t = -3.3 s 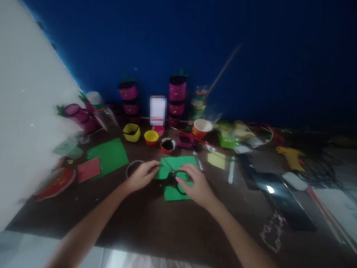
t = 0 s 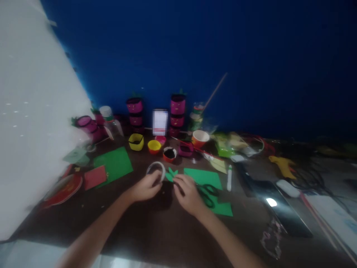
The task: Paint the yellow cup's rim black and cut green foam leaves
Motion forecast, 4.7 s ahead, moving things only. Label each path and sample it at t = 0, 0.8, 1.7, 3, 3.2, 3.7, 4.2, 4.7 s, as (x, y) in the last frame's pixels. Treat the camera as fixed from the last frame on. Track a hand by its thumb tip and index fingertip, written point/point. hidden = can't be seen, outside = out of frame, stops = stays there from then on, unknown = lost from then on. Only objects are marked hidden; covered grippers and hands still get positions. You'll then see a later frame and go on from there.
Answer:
white tape roll: (156, 173) (163, 177) (164, 181) (167, 182) (167, 181) (166, 176) (162, 173) (160, 172)
left hand: (162, 183)/(164, 181) (168, 189)/(173, 186) (169, 192)/(170, 188) (162, 188)/(164, 188) (165, 190)/(165, 193) (166, 188)/(168, 188) (164, 184)/(168, 180) (165, 182)/(167, 178)
right hand: (176, 185)/(171, 181) (173, 183)/(170, 172) (174, 188)/(169, 184) (178, 184)/(170, 180) (178, 184)/(173, 177) (180, 180)/(178, 181) (179, 185)/(177, 186) (177, 188)/(175, 189)

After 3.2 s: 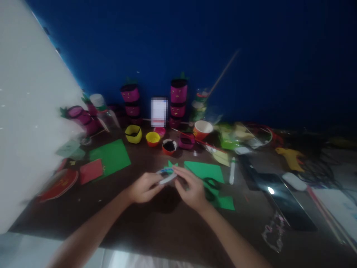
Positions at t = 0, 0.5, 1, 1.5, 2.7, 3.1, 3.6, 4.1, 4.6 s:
white tape roll: (166, 176) (164, 171) (160, 167) (159, 166) (142, 161) stops
white strip of tape: hidden hidden (170, 178) (170, 178) (174, 171) (180, 167) (180, 168) (176, 168) (173, 168)
left hand: (163, 185)/(164, 187) (165, 183)/(168, 182) (163, 178)/(167, 174) (163, 177)/(166, 172) (152, 168)/(152, 166) (170, 162)/(170, 160) (169, 163)/(163, 160) (170, 167)/(162, 165) (171, 168)/(163, 168)
right hand: (177, 179)/(172, 171) (180, 174)/(178, 175) (179, 180)/(176, 181) (177, 183)/(175, 184) (181, 169)/(181, 173) (188, 167)/(186, 168) (185, 166)/(188, 167) (179, 168)/(183, 169) (179, 167)/(182, 169)

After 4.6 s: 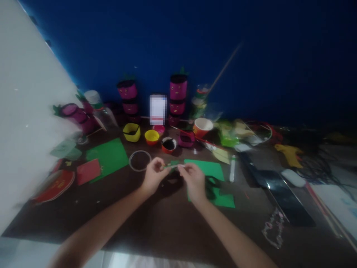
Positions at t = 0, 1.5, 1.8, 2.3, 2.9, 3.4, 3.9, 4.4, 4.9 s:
green foam leaf cutout: (172, 165) (170, 169) (169, 168) (168, 170) (169, 171) (169, 170) (172, 172) stops
left hand: (171, 168)/(163, 167) (175, 170)/(171, 162) (175, 170)/(170, 163) (173, 171)/(171, 166) (176, 171)/(169, 165) (173, 166)/(170, 160) (173, 169)/(172, 168) (172, 169)/(172, 161) (172, 171)/(172, 162)
right hand: (179, 166)/(183, 167) (179, 168)/(180, 169) (180, 169)/(179, 169) (179, 170)/(178, 170) (179, 171)/(177, 172) (198, 157)/(197, 158) (218, 153)/(220, 154) (216, 166)/(215, 170) (212, 183)/(214, 190)

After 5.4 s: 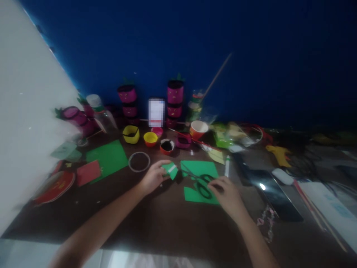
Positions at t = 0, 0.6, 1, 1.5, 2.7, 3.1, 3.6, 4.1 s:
green foam leaf cutout: (171, 170) (172, 169) (172, 169) (171, 168) (173, 170) (174, 170) (178, 173) (165, 169)
left hand: (168, 173)/(170, 163) (174, 175)/(170, 165) (176, 173)/(169, 164) (175, 172)/(169, 165) (175, 174)/(167, 168) (175, 173)/(167, 167) (172, 171)/(174, 170) (162, 163)/(169, 157)
right hand: (209, 184)/(209, 185) (176, 175)/(173, 173) (178, 174)/(173, 173) (178, 177)/(172, 173) (178, 176)/(173, 175) (183, 171)/(179, 171) (203, 163)/(197, 160) (169, 165)/(168, 165)

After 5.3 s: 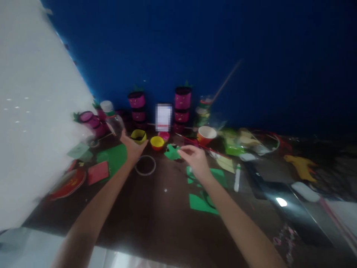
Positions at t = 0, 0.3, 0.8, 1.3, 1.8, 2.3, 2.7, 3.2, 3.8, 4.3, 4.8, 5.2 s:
green foam leaf cutout: (172, 153) (175, 154) (177, 156) (178, 156) (179, 157) (181, 159) (190, 159) (197, 159) (202, 156) (199, 158) stops
yellow cup with black rim: (138, 137) (138, 138) (137, 137) (136, 138) (136, 139) (144, 149) (156, 159) (165, 168) (172, 182) (168, 175) (172, 181) (165, 170)
left hand: (147, 141)/(124, 129) (145, 142)/(123, 131) (140, 145)/(121, 136) (141, 143)/(122, 135) (138, 144)/(121, 136) (138, 151)/(131, 145) (153, 165)/(141, 152) (159, 178)/(156, 168) (158, 192)/(161, 196) (165, 181)/(153, 166) (164, 181)/(158, 171) (162, 178)/(153, 164)
right hand: (178, 150)/(179, 149) (181, 153)/(182, 152) (183, 154)/(184, 154) (184, 155)/(185, 154) (185, 156)/(186, 155) (187, 157)/(189, 156) (196, 157)/(198, 156) (203, 158)/(206, 157) (209, 156)/(212, 155) (204, 159)/(208, 157) stops

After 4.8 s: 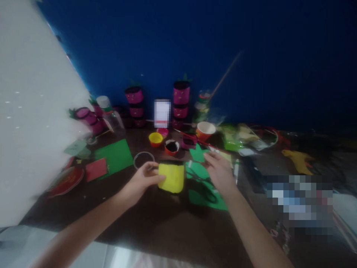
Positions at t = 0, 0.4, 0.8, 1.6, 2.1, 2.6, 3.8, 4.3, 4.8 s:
green foam leaf cutout: (198, 154) (198, 155) (196, 157) (193, 158) (190, 159) (179, 156) (167, 164) (167, 165) (168, 168)
yellow cup with black rim: (171, 176) (164, 165) (161, 166) (165, 174) (163, 172) (168, 181) stops
left hand: (163, 176)/(156, 166) (160, 173)/(152, 160) (161, 178)/(149, 160) (156, 195)/(141, 167) (163, 182)/(146, 157) (157, 208)/(147, 186) (159, 166)/(162, 162) (158, 168)/(162, 163) (165, 204)/(152, 159)
right hand: (204, 154)/(207, 153) (203, 155)/(207, 155) (203, 157)/(207, 156) (200, 158)/(202, 158) (196, 159)/(199, 159) (186, 157)/(188, 157) (173, 166)/(173, 165) (175, 168)/(174, 166) (187, 184)/(179, 157)

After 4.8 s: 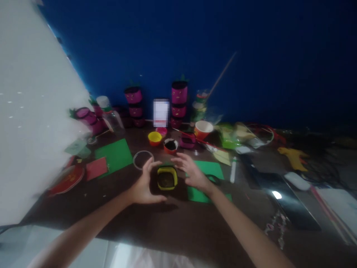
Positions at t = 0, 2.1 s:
right hand: (185, 180)/(177, 155) (205, 174)/(195, 166)

